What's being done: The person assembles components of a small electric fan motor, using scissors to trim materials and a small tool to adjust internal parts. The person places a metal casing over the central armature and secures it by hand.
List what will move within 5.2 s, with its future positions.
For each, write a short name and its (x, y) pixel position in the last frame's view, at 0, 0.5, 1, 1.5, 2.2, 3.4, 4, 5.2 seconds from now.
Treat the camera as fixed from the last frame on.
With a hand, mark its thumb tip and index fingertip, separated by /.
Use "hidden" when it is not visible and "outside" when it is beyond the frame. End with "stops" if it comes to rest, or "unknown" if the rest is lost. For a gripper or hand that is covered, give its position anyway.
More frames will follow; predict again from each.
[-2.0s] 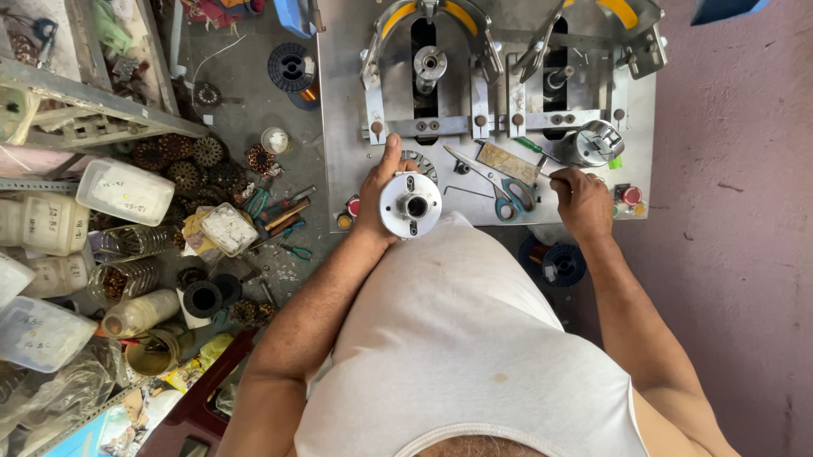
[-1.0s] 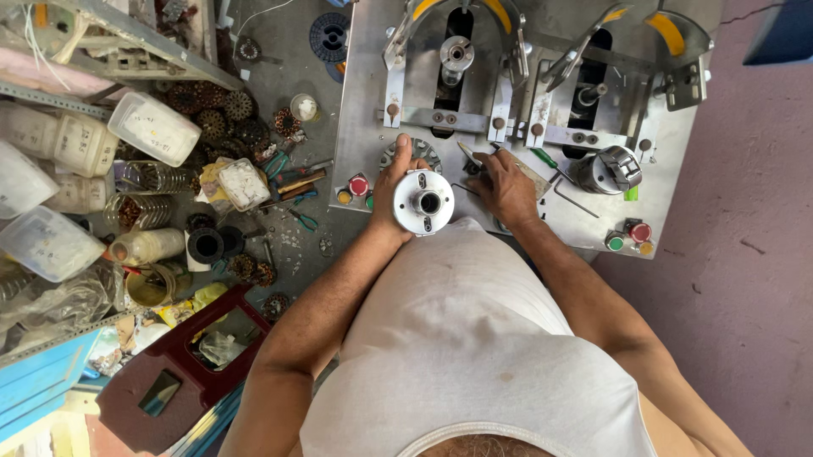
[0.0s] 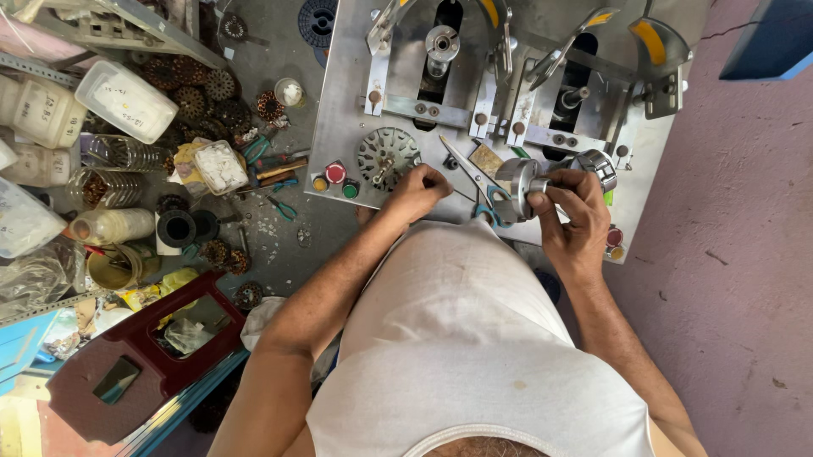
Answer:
round flanged metal fixture: (521, 189) (530, 196) (538, 194) (555, 185) (538, 186) (496, 212) (480, 254) (410, 218)
small dark metal block: (451, 161) (451, 161) (464, 164) (480, 168) (511, 188) (468, 160) (514, 205) hidden
left hand: (449, 184)/(443, 183) (443, 201)/(442, 180) (455, 176)/(454, 161) (482, 172)/(473, 163) (499, 195)/(487, 156) (448, 158)/(471, 159) (483, 192)/(502, 204) (366, 153)/(396, 178)
right hand: (530, 194)/(537, 191) (540, 202)/(548, 200) (549, 199)/(554, 196) (572, 193)/(570, 188) (565, 193)/(556, 184) (504, 225)/(512, 212) (506, 221)/(510, 194) (425, 248)/(418, 209)

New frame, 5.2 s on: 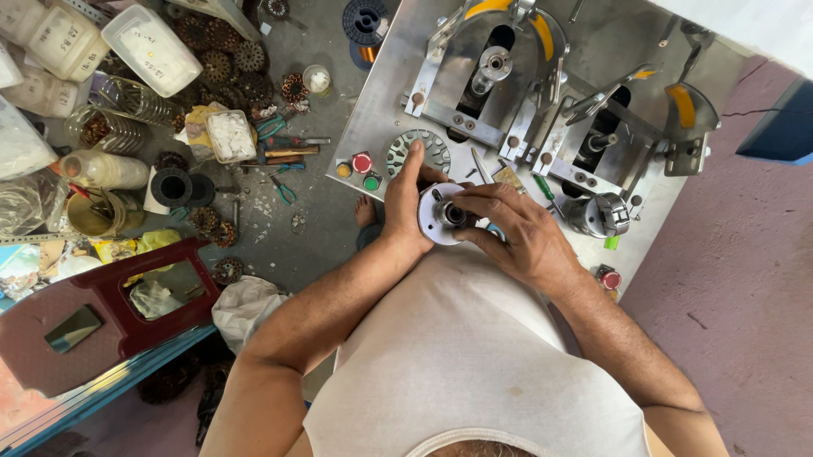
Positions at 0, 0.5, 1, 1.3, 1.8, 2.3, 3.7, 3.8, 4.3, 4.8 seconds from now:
round flanged metal fixture: (443, 213) (451, 212) (475, 187) (469, 194) (430, 193) (430, 196) (454, 206) stops
left hand: (410, 143)/(432, 174) (420, 141)/(441, 172) (445, 162)/(468, 156) (442, 162)/(466, 165) (401, 159)/(430, 164) (401, 159)/(427, 166) (438, 165)/(463, 178) stops
right hand: (457, 243)/(459, 204) (455, 233)/(469, 216) (492, 209)/(504, 196) (485, 216)/(490, 201) (489, 182)/(488, 171) (492, 183)/(496, 172) (477, 223)/(478, 214) (478, 225)/(478, 217) (483, 224)/(485, 215) (474, 239)/(472, 219)

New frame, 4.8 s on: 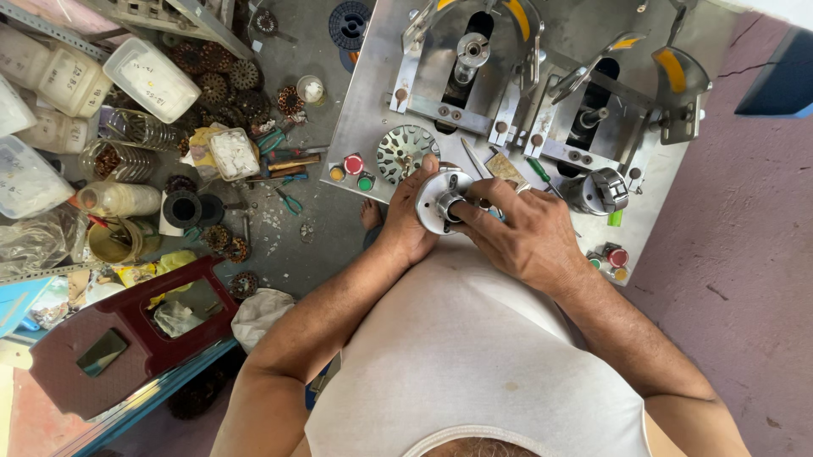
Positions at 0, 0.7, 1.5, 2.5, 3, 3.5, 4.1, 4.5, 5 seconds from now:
round flanged metal fixture: (442, 202) (487, 168) (554, 177) (556, 173) (548, 170) (530, 168) (506, 150) (479, 152) (455, 140)
long steel hex key: hidden hidden hidden hidden hidden hidden hidden (563, 197) (551, 221)
small dark metal block: hidden hidden (469, 175) (512, 172) (529, 175) hidden hidden hidden hidden
left hand: (424, 162)/(454, 171) (446, 140)/(462, 151) (469, 186)/(465, 173) (511, 188)/(518, 148) (516, 184)/(519, 145) (508, 177)/(511, 143) (485, 162)/(503, 137) (461, 158)/(487, 128) (433, 143)/(471, 110)
right hand: (463, 227)/(459, 208) (491, 175)/(505, 167) (570, 185)/(570, 184) (572, 186)/(580, 178) (567, 182)/(570, 174) (550, 183)/(561, 169) (525, 173)/(542, 151) (566, 182)/(575, 171) (557, 231)/(562, 232)

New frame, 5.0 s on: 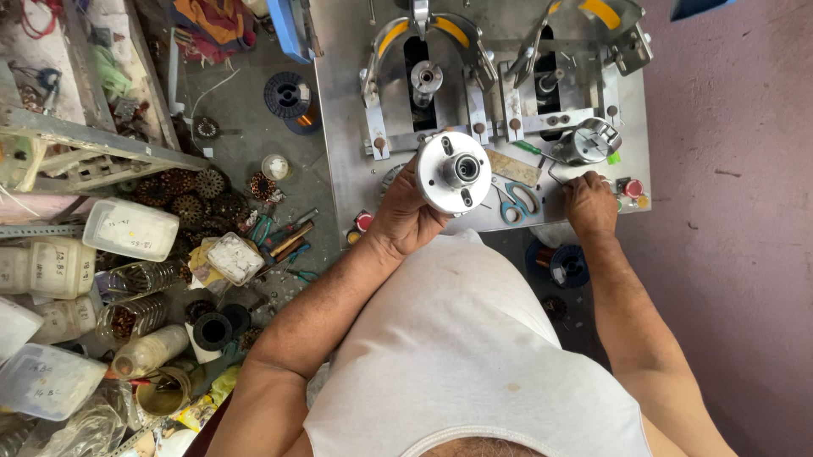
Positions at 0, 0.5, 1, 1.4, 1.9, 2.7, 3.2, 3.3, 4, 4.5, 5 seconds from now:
round flanged metal fixture: (453, 173) (448, 183) (442, 192) (443, 194) (440, 193) (444, 191) (445, 199) (446, 201) (456, 215) (442, 206) (432, 202)
long steel hex key: (558, 180) (586, 158) (505, 181) (497, 179) (504, 176) (508, 180) (482, 198) (481, 203) (505, 186) (492, 188) (504, 199)
left hand: (437, 188)/(453, 139) (433, 193)/(454, 149) (429, 199)/(454, 157) (429, 200)/(453, 164) (424, 190)/(453, 161) (427, 196)/(452, 165) (427, 199)/(461, 160) (424, 200)/(463, 161) (432, 202)/(471, 178) (427, 161)/(459, 174) (413, 149)/(445, 162)
right hand: (567, 187)/(572, 186) (568, 165)/(590, 146) (488, 194)/(496, 176) (467, 199)/(489, 181) (470, 199)/(473, 172) (467, 193)/(479, 177) (501, 202)/(486, 182) (498, 205)/(482, 185) (506, 204)/(472, 197) (487, 201)/(460, 186) (489, 203)/(499, 174)

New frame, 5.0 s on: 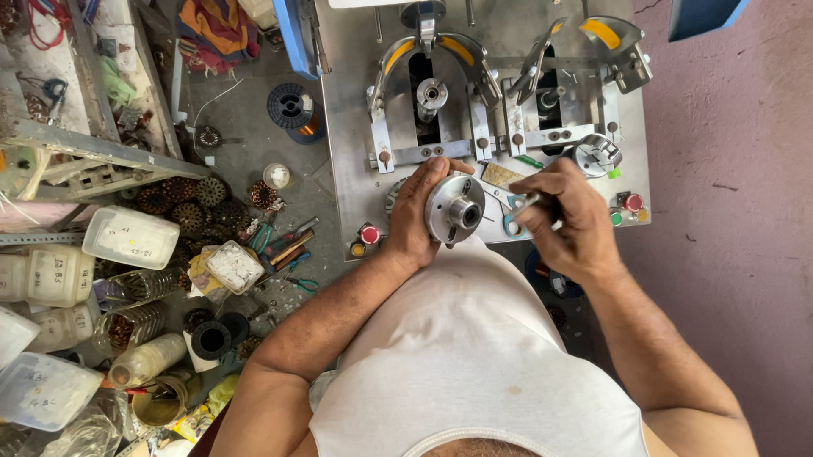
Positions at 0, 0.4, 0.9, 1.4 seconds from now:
round flanged metal fixture: (455, 209) (486, 212) (518, 176) (520, 160)
long steel hex key: (525, 207) (528, 212) (571, 203) (601, 179)
left hand: (437, 158)/(467, 170) (512, 196)/(504, 169) (548, 212)/(537, 159) (551, 184)/(532, 142)
right hand: (510, 211)/(520, 183) (492, 227)/(503, 177) (527, 207)/(546, 148) (541, 181)/(545, 140)

